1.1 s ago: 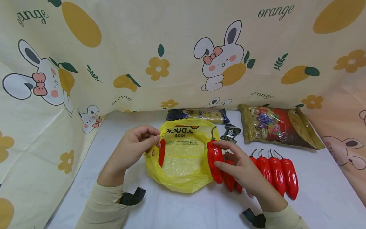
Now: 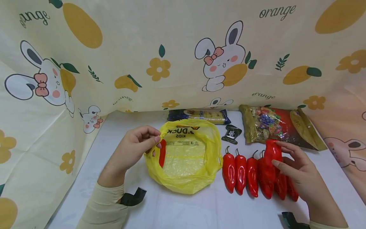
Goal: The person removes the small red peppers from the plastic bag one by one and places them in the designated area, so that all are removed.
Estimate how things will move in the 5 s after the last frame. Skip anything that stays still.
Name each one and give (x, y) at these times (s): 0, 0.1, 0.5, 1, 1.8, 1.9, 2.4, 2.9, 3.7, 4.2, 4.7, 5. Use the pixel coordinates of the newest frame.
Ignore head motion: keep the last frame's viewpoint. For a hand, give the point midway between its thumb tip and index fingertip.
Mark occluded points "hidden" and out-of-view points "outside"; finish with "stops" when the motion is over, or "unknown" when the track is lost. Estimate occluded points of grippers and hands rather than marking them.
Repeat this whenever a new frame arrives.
small red pepper: (272, 160) (278, 160) (296, 163) (308, 176) (305, 181) stops
right hand: (277, 149) (283, 150) (303, 151) (309, 160) (303, 164) (304, 164) (322, 153) (308, 148) (242, 158) (209, 159) (186, 149) (176, 145)

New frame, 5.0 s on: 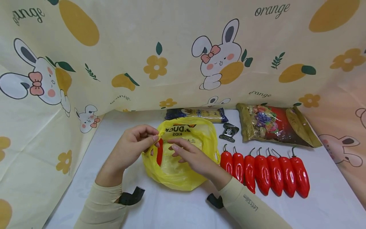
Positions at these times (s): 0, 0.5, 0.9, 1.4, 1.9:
right hand: (174, 144) (160, 145) (160, 149) (163, 152) unknown

